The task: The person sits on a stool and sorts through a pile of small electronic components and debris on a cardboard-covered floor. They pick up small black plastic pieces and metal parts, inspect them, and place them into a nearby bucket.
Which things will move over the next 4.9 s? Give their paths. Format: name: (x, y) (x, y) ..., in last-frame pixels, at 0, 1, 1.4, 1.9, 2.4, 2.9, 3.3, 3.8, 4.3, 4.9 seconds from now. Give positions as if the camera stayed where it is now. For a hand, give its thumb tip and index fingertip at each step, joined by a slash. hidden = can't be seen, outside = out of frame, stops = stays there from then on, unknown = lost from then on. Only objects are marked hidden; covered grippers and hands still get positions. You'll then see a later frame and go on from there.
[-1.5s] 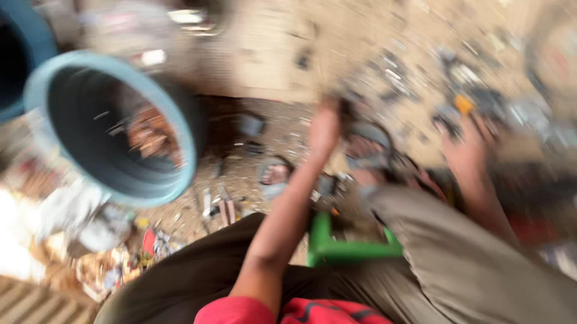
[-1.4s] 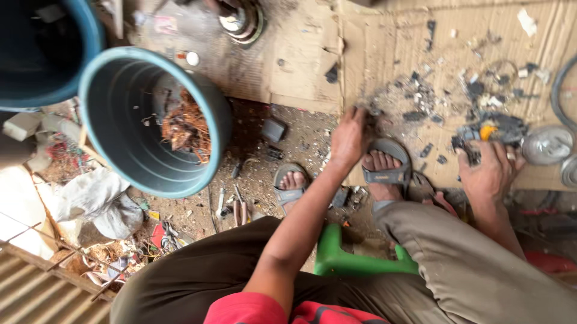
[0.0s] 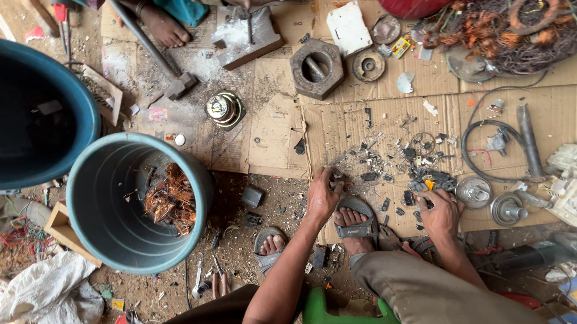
left hand: (341, 185)/(333, 172) (381, 213)/(377, 202) (394, 197)/(393, 187) (392, 202)/(403, 204) (384, 179)/(394, 190) (346, 174)/(354, 190) (339, 171)/(345, 183) (346, 184)/(355, 199) (349, 184)/(358, 190) (345, 181)/(357, 191)
right hand: (420, 201)/(421, 195) (424, 210)/(429, 198) (425, 204)/(426, 197) (428, 216)/(426, 209) (413, 193)/(411, 186) (404, 211)/(406, 197) (428, 206)/(428, 200) (432, 200)/(432, 196) (413, 205)/(417, 195) (407, 200)/(408, 194)

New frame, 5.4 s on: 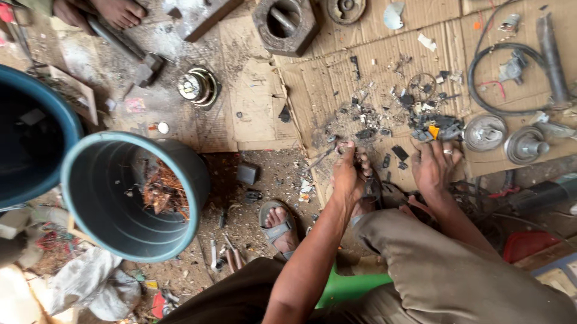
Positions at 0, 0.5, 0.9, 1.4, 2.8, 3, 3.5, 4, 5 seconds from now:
small dark metal clip: hidden hidden hidden hidden hidden hidden hidden (401, 121) (382, 166)
left hand: (351, 143)/(361, 151) (370, 155)/(385, 158) (344, 147)/(349, 167) (343, 149)/(349, 166) (331, 158)/(342, 164) (271, 159)/(281, 167) (139, 178)/(147, 193) (163, 182)/(140, 185) (377, 166)/(376, 165)
right hand: (416, 152)/(420, 143) (385, 176)/(385, 175) (400, 150)/(402, 138) (400, 145)/(401, 145) (349, 192)/(341, 177) (361, 149)/(361, 140) (377, 104)/(378, 103) (403, 129)/(404, 112) (387, 166)/(390, 161)

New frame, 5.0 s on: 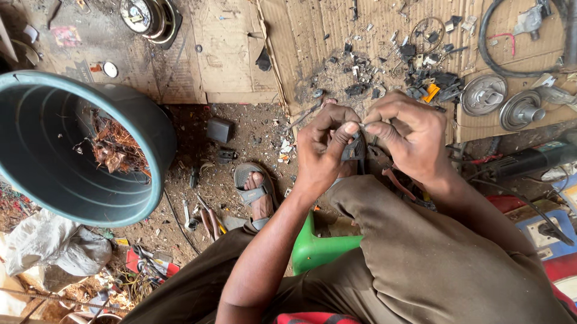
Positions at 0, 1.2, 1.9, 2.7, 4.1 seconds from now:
small switch part with metal contact: hidden hidden hidden (374, 78) (356, 128)
small dark metal clip: (362, 125) (371, 98) hidden hidden hidden
left hand: (356, 126)/(355, 123) (187, 109)/(186, 97) (226, 100)/(213, 82) (344, 103)/(336, 87) (351, 135)/(348, 126)
right hand: (367, 126)/(371, 119) (367, 104)/(366, 99) (361, 80)/(351, 57) (367, 77)/(368, 79) (358, 126)/(356, 128)

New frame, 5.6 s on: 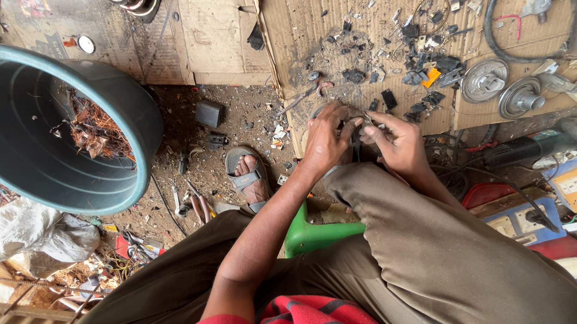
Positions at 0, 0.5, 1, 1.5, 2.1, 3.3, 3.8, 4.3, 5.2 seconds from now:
small switch part with metal contact: (362, 123) (363, 131) (373, 113) (389, 115) (353, 115) hidden (376, 75) (359, 84) (328, 100)
left hand: (357, 123)/(353, 116) (349, 133)/(349, 124) (358, 116)/(356, 118) (339, 115)/(345, 101) (339, 120)/(349, 111) (111, 3)/outside (317, 89)/(312, 74) (284, 94)/(298, 104) (315, 94)/(321, 94)
right hand: (369, 131)/(368, 115) (376, 137)/(366, 128) (380, 124)/(374, 108) (396, 116)/(386, 109) (359, 112)/(352, 102) (380, 86)/(377, 65) (380, 75)/(375, 65) (328, 88)/(328, 80) (333, 103)/(336, 93)

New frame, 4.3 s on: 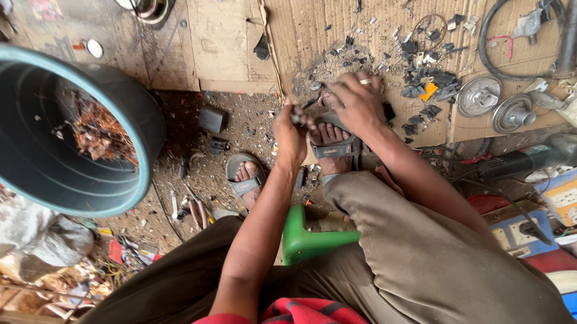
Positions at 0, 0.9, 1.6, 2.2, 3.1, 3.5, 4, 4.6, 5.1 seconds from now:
handful of black plastic fragments: hidden hidden hidden hidden hidden (340, 101) (331, 94) (319, 85) (322, 112)
small switch part with metal contact: (360, 95) (331, 109) hidden hidden hidden hidden hidden hidden hidden
left hand: (287, 103)/(300, 112) (318, 103)/(324, 104) outside (50, 144)/(49, 147) (312, 91)/(310, 77) (332, 77)/(344, 90) (347, 52)/(329, 43) (316, 62)/(325, 64) (322, 92)/(327, 94)
right hand: (330, 98)/(329, 90) (336, 112)/(339, 103) (338, 114)/(335, 105) (364, 91)/(364, 84) (354, 82)/(354, 75) (360, 78)/(363, 73) (375, 16)/(375, 16) outside (336, 20)/(337, 19)

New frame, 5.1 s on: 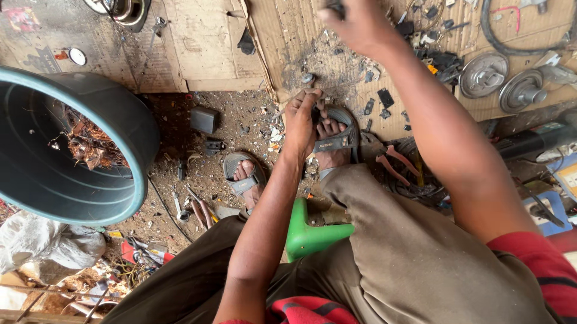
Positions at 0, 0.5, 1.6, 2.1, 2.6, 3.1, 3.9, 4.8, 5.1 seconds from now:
handful of black plastic fragments: (316, 114) (315, 117) (330, 122) (349, 114) (345, 123) (347, 118) (339, 135) (323, 130) (327, 133)
left hand: (315, 94)/(321, 96) (315, 95)/(322, 99) (321, 93)/(328, 110) (342, 95)/(354, 102) (338, 102)/(347, 108) (340, 103)/(355, 105) (336, 105)/(346, 117) (319, 104)/(329, 116) (320, 105)/(331, 117)
right hand: (326, 15)/(327, 14) (345, 59)/(349, 56) (400, 49)/(405, 31) (387, 108)/(396, 92) (406, 84)/(408, 51) (410, 66)/(415, 60) (390, 87)/(395, 82) (404, 59)/(404, 53) (387, 59)/(389, 55)

